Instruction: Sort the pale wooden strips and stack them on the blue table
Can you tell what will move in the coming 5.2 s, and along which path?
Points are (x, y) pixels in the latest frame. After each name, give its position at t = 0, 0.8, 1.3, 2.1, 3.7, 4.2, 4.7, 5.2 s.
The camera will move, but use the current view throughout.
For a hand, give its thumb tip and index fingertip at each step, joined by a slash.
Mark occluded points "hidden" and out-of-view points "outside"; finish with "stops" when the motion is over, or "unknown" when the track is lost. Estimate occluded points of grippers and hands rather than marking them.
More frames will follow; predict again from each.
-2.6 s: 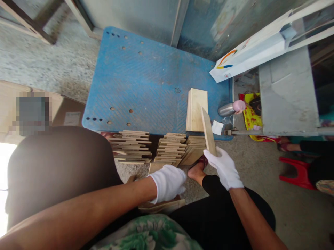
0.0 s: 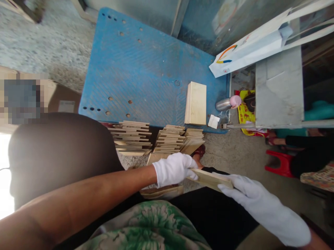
pale wooden strip: (211, 180) (192, 155) (189, 149) (192, 144) stops
pale wooden strip: (198, 103) (198, 103) (198, 103) (198, 103) (186, 148) (193, 138) (207, 152) (202, 162)
left hand: (196, 180)/(197, 175) (172, 174)/(172, 172) (170, 167)/(171, 167) (170, 167)/(171, 168) (194, 141)/(191, 146) (193, 146)/(195, 144) (192, 163)/(197, 152) (173, 180)/(171, 178)
right hand: (224, 190)/(217, 179) (199, 161)/(201, 159) (190, 153)/(192, 152) (194, 121)/(209, 117) unknown

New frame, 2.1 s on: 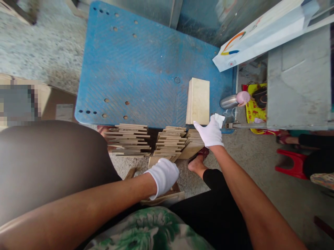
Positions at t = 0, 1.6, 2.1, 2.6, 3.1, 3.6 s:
pale wooden strip: (201, 101) (186, 154) (193, 143) (209, 159) (204, 167) (192, 155)
left hand: (169, 174)/(170, 174) (195, 148)/(192, 152) (194, 152)/(197, 148) (192, 171)/(199, 158) (173, 187)/(171, 184) (177, 184)/(170, 182)

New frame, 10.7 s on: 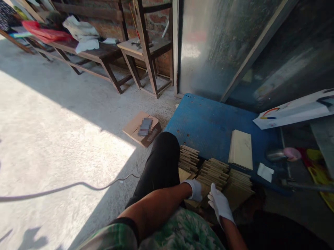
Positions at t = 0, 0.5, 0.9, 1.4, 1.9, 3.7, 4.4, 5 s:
pale wooden strip: (242, 149) (242, 149) (242, 149) (242, 145) (249, 144) (268, 197) (239, 197) (235, 190)
left hand: (202, 200)/(198, 195) (209, 206)/(204, 202) (212, 205)/(208, 204) (215, 204)/(211, 203) (218, 204)/(213, 205) (228, 210)/(219, 209) (224, 206)/(215, 206) (224, 204)/(216, 207)

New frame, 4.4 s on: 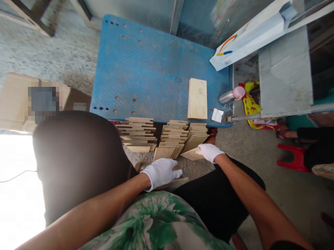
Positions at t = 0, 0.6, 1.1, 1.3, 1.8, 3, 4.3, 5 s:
pale wooden strip: (195, 153) (192, 147) (191, 142) (191, 142) (191, 142) (191, 142) hidden hidden
pale wooden strip: (198, 99) (198, 99) (198, 99) (198, 99) (197, 97) (199, 120) (200, 143) (192, 145)
right hand: (197, 153)/(198, 150) (193, 151)/(194, 150) (199, 120)/(208, 116) (191, 112)/(211, 106) (187, 114)/(208, 106) (193, 112)/(216, 105) (207, 133)/(230, 128) (189, 141)/(209, 135)

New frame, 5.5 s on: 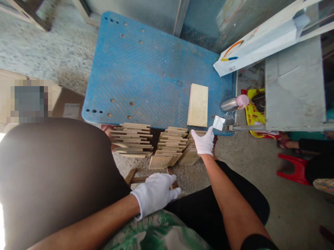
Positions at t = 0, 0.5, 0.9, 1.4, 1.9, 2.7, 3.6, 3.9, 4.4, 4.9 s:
pale wooden strip: (199, 105) (198, 103) (201, 111) (199, 130) (199, 130) (200, 133) (195, 157) (190, 157) stops
left hand: (179, 191)/(175, 185) (179, 188)/(174, 186) (180, 190)/(175, 183) (180, 190)/(174, 185) (180, 188)/(175, 181) (182, 188)/(177, 178) (179, 193)/(172, 190) (179, 190)/(174, 185) (181, 191)/(175, 184) (179, 189)/(174, 181)
right hand: (193, 131)/(212, 127) (186, 123)/(207, 116) (192, 129)/(213, 121) (189, 150)/(208, 141) (189, 120)/(214, 113) (193, 114)/(215, 107) (194, 148)/(214, 143) (189, 149)/(210, 144) (193, 135)/(212, 131) (186, 121)/(207, 116)

